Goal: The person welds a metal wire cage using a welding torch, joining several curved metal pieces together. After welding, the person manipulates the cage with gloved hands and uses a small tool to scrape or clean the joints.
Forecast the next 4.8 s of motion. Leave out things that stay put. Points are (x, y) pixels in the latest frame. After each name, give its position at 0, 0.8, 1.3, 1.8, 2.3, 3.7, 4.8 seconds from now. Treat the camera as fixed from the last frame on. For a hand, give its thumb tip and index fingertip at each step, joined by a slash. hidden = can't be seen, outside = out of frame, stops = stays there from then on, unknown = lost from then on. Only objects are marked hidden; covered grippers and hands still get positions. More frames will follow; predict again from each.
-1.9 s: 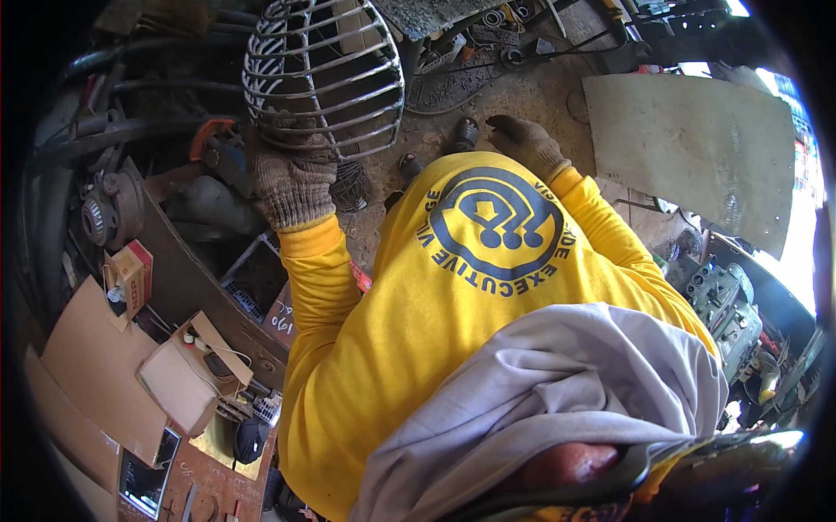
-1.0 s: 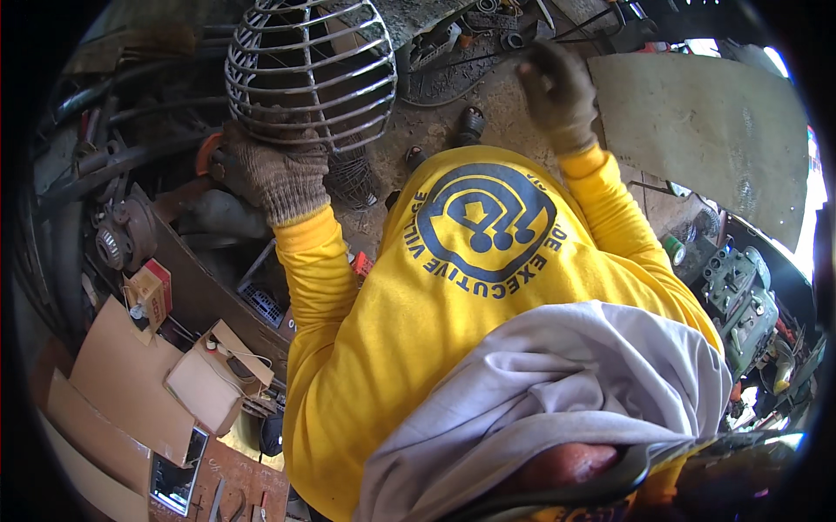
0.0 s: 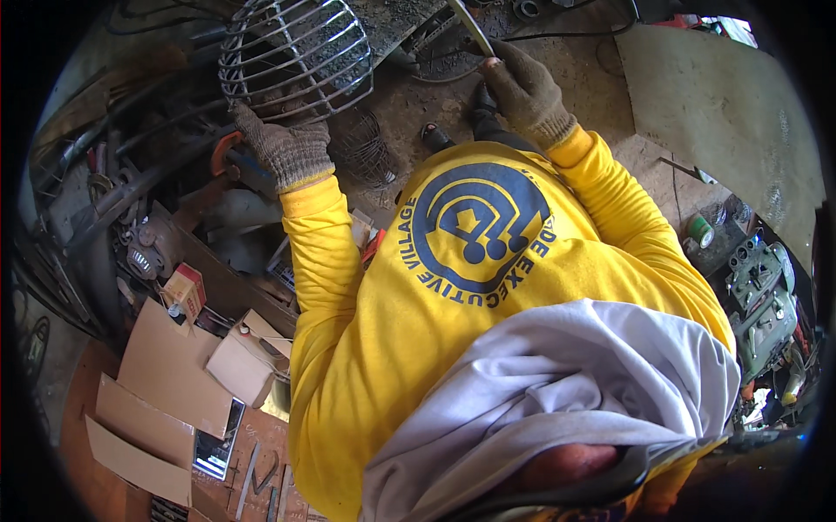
domed metal wire cage: (295, 57) (288, 68) (289, 72) (289, 72) (289, 75) (295, 64) (295, 65)
T-shaped metal chipping hammer: (469, 26) (433, 47) (432, 46) (421, 44) (420, 42) (448, 45) (445, 47)
left hand: (230, 101)/(252, 72) (231, 110)/(253, 84) (228, 120)/(257, 98) (230, 121)/(262, 101) (235, 117)/(262, 94) (240, 109)/(260, 87) (241, 109)/(262, 86)
right hand: (487, 66)/(480, 55) (462, 95)/(456, 65) (460, 99)/(453, 60) (459, 100)/(451, 57) (459, 95)/(450, 56) (466, 97)/(461, 59) (472, 96)/(466, 60)

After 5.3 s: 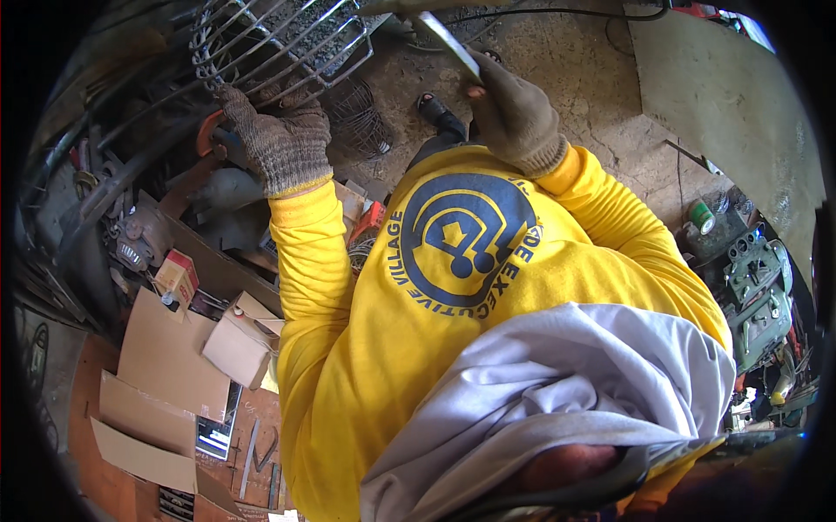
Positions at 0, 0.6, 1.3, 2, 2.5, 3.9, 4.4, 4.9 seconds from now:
domed metal wire cage: (281, 39) (292, 26) (271, 91) (401, 205) (534, 215) (469, 202) (445, 211) (445, 208)
T-shaped metal chipping hammer: (444, 37) (459, 34) outside hidden hidden hidden hidden hidden
left hand: (219, 95)/(244, 66) (227, 81)/(256, 58) (218, 159)/(221, 122) (412, 201)/(414, 210) (541, 219)/(543, 218) (467, 203)/(461, 202) (442, 211)/(436, 215) (435, 212)/(433, 212)
right hand: (469, 92)/(464, 56) (481, 82)/(481, 53) outside (304, 4)/outside outside unknown

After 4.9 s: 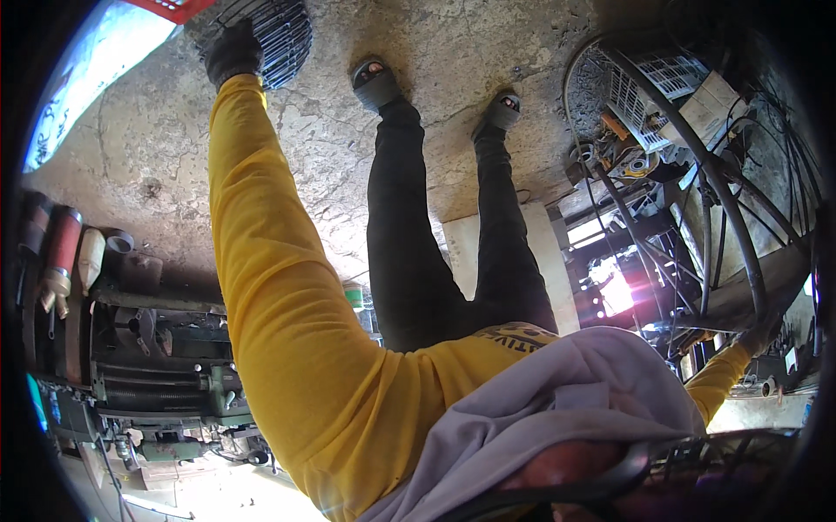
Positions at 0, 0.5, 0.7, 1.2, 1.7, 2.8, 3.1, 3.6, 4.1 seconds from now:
domed metal wire cage: (265, 37) (260, 47) (258, 62) (247, 69) (250, 65) (193, 67) (241, 81) hidden (732, 461)
left hand: (258, 24)/(250, 15) (256, 62)/(243, 38) (259, 88)/(239, 69) (250, 91)/(226, 75) (256, 87)/(233, 70) (197, 114)/(196, 88) (149, 277)/(112, 250) unknown
right hand: (773, 312)/(772, 315) (770, 314)/(769, 322) (769, 310)/(769, 319) (775, 296)/(776, 306) (783, 291)/(786, 300) (779, 281)/(782, 290) (766, 258)/(772, 268) (775, 245)/(784, 252) (786, 283)/(792, 274)

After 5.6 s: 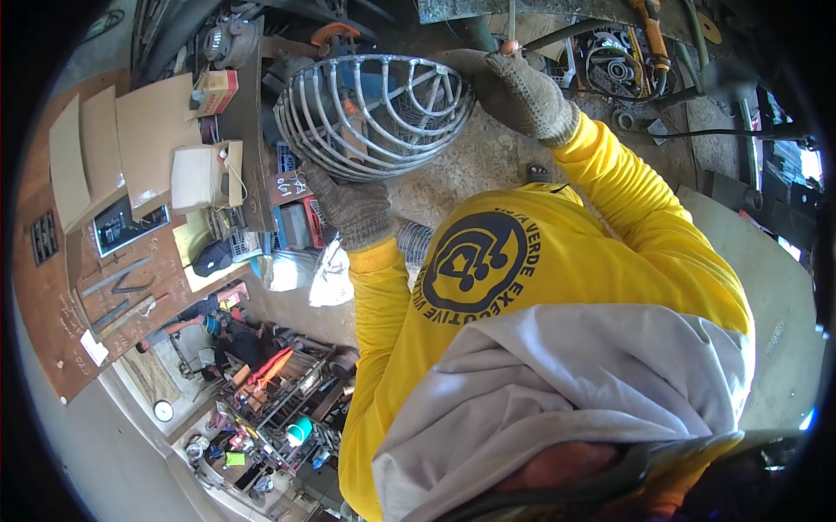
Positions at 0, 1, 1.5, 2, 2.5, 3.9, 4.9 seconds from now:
domed metal wire cage: (375, 115) (368, 225) (429, 274) (403, 254) (411, 258) (414, 243) (409, 231)
left hand: (306, 167)/(318, 135) (392, 232)/(386, 223) (448, 268)/(450, 261) (428, 253)/(425, 247) (468, 284)/(465, 279) (432, 243)/(417, 235) (458, 230)/(448, 225)
right hand: (492, 54)/(432, 58) (481, 155)/(482, 158) (571, 193)/(584, 199) (578, 197)/(587, 206) (551, 206)/(560, 213) (516, 241)/(517, 217) (512, 235)/(517, 212)

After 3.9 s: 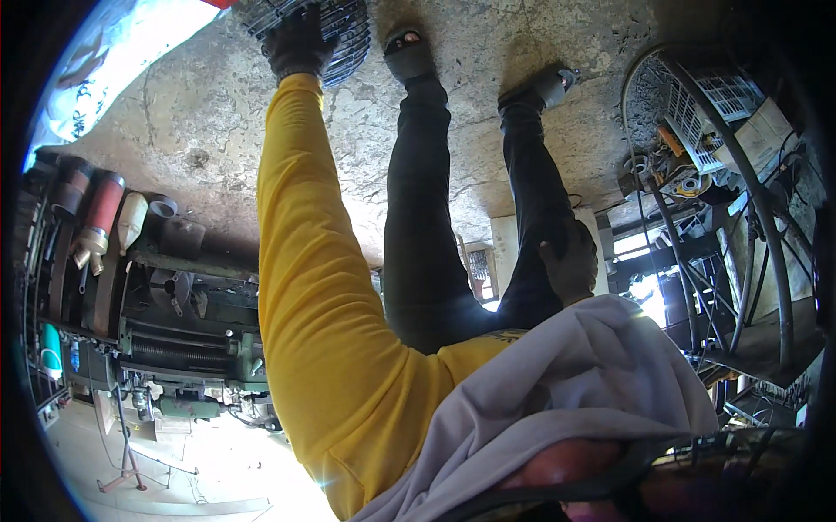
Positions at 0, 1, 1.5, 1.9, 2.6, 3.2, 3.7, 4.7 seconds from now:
domed metal wire cage: (313, 33) (330, 2) (330, 2) (330, 2) hidden hidden hidden hidden
T-shaped metal chipping hammer: (712, 476) (712, 476) (712, 476) (712, 476) (712, 476) (742, 411) (731, 397) (712, 373)
open curved wire frame: hidden hidden hidden hidden (755, 369) (786, 408) (782, 404) (776, 359)
left hand: (329, 36)/(311, 1) (413, 62)/(395, 32) unknown
right hand: (545, 245)/(570, 218) (551, 236)/(574, 209) (554, 230)/(574, 206) (565, 221)/(583, 197) (698, 379)/(721, 369) (744, 371)/(746, 350) (705, 370)/(703, 361) (747, 371)/(747, 362)

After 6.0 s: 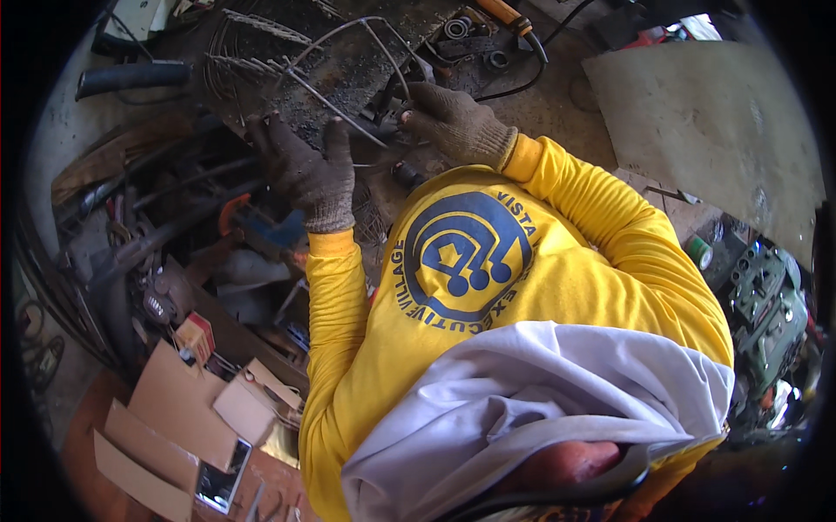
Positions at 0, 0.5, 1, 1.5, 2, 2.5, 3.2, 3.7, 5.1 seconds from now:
open curved wire frame: (342, 89) (331, 82) (351, 80) (322, 93) (337, 109) (322, 135) (342, 109) (331, 107) (331, 106)
dark gray corded die grinder: hidden hidden hidden outside hidden outside (511, 28) (460, 57) (450, 64)
left hand: (339, 117)/(274, 109) (344, 113)/(268, 121) (358, 110)/(283, 120) (331, 105)/(264, 133) (336, 135)/(277, 164) (347, 127)/(271, 153) (356, 111)/(281, 140) (335, 124)/(276, 155) (282, 155)/(287, 147)
right hand: (407, 117)/(407, 97) (400, 111)/(393, 84) outside outside outside (601, 41)/(592, 21) (522, 83)/(516, 69) (479, 104)/(485, 85) (469, 108)/(475, 87)

